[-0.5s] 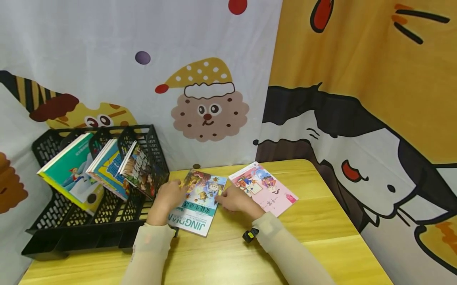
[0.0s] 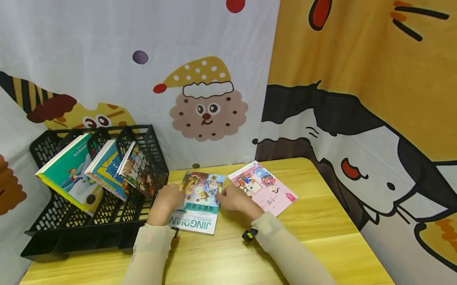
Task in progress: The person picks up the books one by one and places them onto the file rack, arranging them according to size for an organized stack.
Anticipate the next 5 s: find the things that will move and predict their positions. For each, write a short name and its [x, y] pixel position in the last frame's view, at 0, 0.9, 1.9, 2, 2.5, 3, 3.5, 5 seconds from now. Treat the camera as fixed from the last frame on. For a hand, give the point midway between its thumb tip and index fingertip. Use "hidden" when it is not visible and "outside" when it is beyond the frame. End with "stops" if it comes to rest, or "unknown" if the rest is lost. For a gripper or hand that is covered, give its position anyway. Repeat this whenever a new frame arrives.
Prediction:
white and teal JINGDIAN book: [197, 202] [205, 201] [205, 202] [205, 201] [212, 199] [208, 200] [207, 197] [216, 172]
left hand: [182, 195] [188, 198] [188, 201] [189, 201] [192, 204] [190, 207] [188, 209] [190, 173]
right hand: [220, 201] [222, 194] [224, 187] [221, 188] [230, 193] [227, 191] [220, 182] [244, 159]

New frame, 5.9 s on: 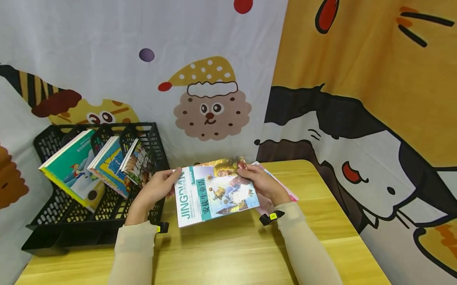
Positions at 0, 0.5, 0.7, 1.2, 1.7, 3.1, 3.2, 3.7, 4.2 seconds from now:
white and teal JINGDIAN book: [216, 191] [205, 188] [203, 198] [211, 194] [208, 177] [203, 180] [198, 180] [169, 181] [131, 183]
left hand: [183, 174] [182, 171] [185, 175] [183, 174] [182, 163] [194, 168] [191, 167] [157, 173] [115, 182]
right hand: [237, 172] [240, 177] [235, 188] [231, 191] [229, 179] [222, 185] [220, 184] [206, 194] [183, 205]

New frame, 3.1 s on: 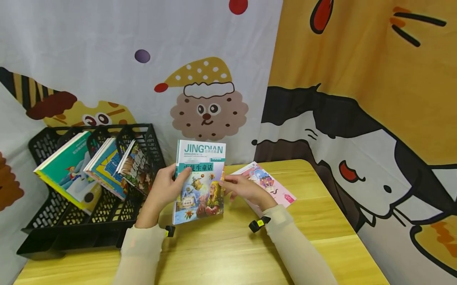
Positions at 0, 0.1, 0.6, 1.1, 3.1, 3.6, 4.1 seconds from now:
white and teal JINGDIAN book: [200, 180] [196, 180] [166, 182] [128, 185] hidden [23, 179] [34, 169]
left hand: [191, 168] [189, 168] [154, 174] [111, 183] unknown
right hand: [220, 185] [218, 185] [204, 195] [181, 206] [149, 203] stops

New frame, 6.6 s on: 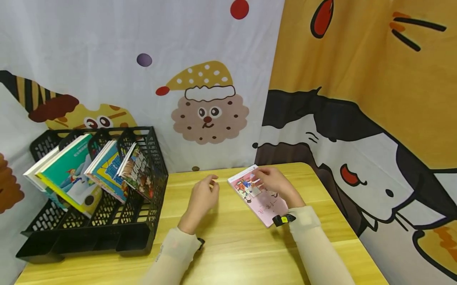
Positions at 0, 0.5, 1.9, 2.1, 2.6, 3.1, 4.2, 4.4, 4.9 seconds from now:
pink storybook: [260, 194] [260, 195] [234, 197] [233, 196] [232, 193] [221, 183] [219, 195] [219, 186] [214, 191]
left hand: [217, 179] [218, 184] [217, 204] [215, 202] [214, 198] [207, 179] [195, 182] [190, 176] [192, 177]
right hand: [255, 173] [270, 179] [247, 187] [244, 184] [242, 179] [241, 172] [242, 178] [244, 174] [242, 178]

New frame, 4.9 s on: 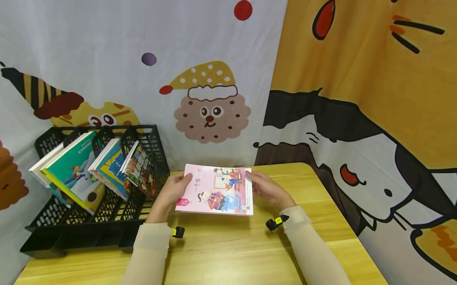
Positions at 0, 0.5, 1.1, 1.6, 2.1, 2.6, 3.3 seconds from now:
pink storybook: [216, 189] [219, 188] [214, 183] [218, 191] [220, 178] [222, 188] [217, 201]
left hand: [193, 176] [192, 174] [188, 172] [195, 171] [205, 178] [206, 184] [209, 180]
right hand: [243, 177] [244, 177] [239, 184] [229, 187] [235, 177] [242, 171] [235, 176]

